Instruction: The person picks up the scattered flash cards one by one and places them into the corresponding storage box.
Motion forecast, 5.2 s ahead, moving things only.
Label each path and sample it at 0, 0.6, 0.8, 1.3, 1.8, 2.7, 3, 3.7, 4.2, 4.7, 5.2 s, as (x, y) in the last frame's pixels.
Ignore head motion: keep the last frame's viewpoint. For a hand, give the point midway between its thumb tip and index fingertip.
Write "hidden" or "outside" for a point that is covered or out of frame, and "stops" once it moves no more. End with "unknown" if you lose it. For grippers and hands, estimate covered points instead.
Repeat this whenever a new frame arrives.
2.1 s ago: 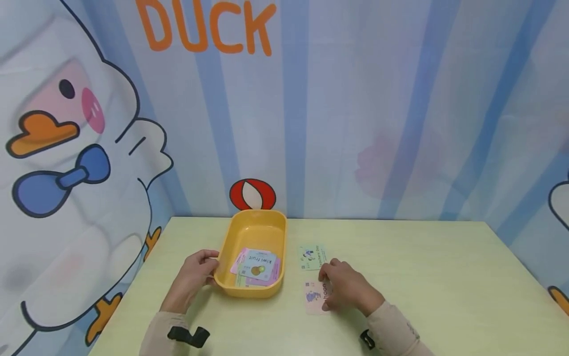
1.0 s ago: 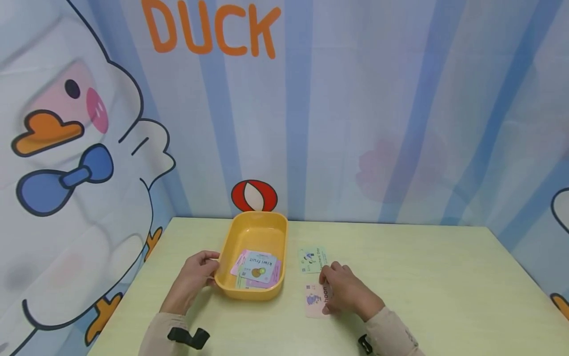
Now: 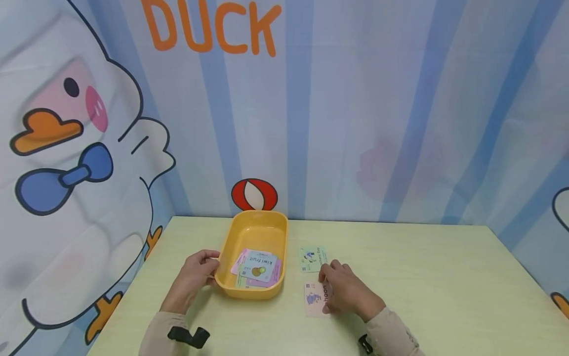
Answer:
pink typhoon flash card: (320, 300) (321, 299) (320, 298) (323, 299) (325, 297) (328, 283) (328, 278) (325, 264) (317, 256) (312, 251) (306, 248)
right hand: (318, 287) (318, 287) (318, 287) (320, 283) (320, 276) (324, 263) (324, 258) (325, 247) (319, 239) (313, 235) (306, 232)

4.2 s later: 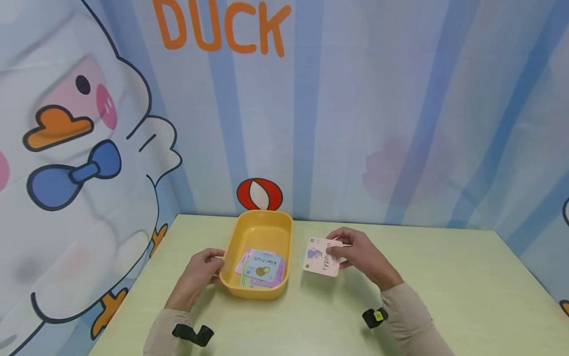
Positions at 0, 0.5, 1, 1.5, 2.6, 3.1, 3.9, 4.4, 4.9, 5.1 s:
pink typhoon flash card: (322, 257) (317, 252) (310, 249) (304, 247) (288, 248) (284, 248) (277, 250) (273, 251) stops
right hand: (323, 241) (318, 236) (311, 233) (305, 231) (290, 232) (287, 232) (281, 234) (276, 235) stops

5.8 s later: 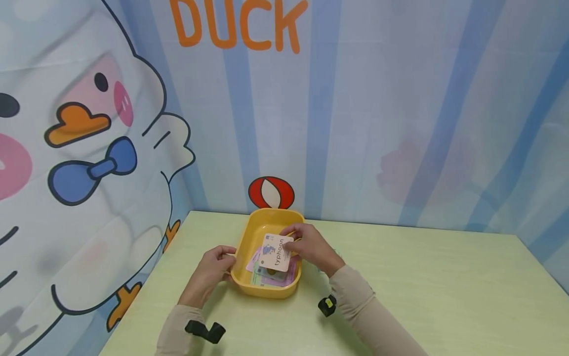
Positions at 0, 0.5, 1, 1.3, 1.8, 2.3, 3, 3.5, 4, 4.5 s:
pink typhoon flash card: (276, 252) (275, 253) (274, 254) (274, 254) (275, 256) (274, 258) (267, 271) stops
right hand: (282, 237) (280, 237) (279, 239) (280, 239) (280, 240) (280, 241) (281, 240) (285, 237) (301, 231) (314, 229)

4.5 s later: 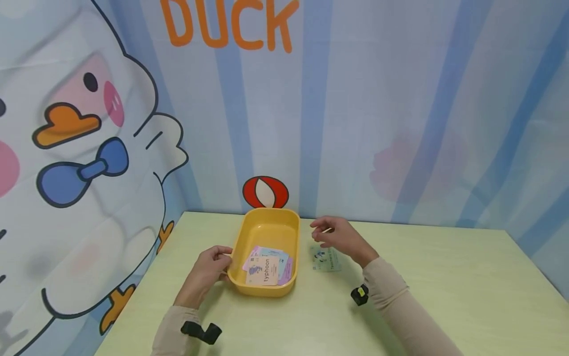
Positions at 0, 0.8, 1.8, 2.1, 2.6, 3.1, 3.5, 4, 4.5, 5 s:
right hand: (309, 227) (314, 230) (317, 249) (318, 249) (320, 249) stops

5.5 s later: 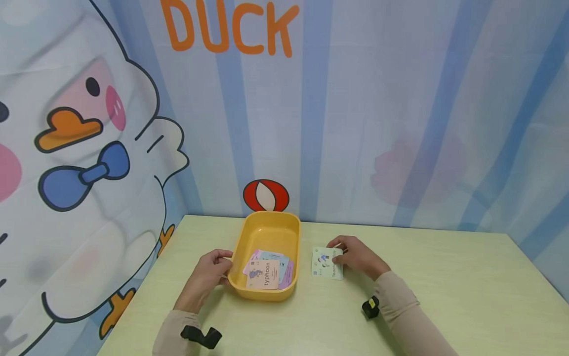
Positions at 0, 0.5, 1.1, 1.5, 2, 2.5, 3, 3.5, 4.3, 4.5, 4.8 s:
light green flash card: (327, 263) (328, 261) (329, 257) (330, 255) (329, 254) (325, 251) (319, 250) (313, 249) (302, 249) (300, 249) (297, 249)
right hand: (326, 248) (327, 245) (329, 240) (329, 239) (329, 237) (326, 235) (320, 234) (314, 234) (303, 233) stops

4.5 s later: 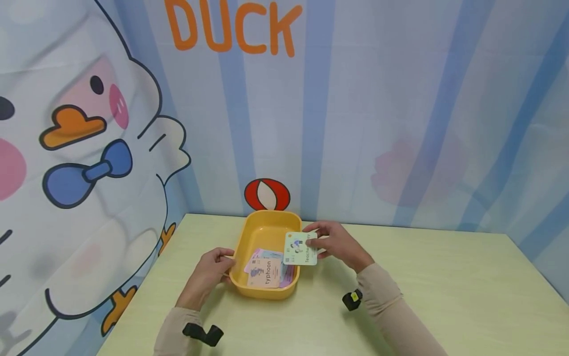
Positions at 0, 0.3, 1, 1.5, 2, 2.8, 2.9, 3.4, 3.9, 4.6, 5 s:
light green flash card: (300, 248) (298, 248) (292, 246) (286, 247) (281, 247) (278, 248) stops
right hand: (302, 232) (301, 232) (295, 232) (291, 232) (287, 233) (283, 233) stops

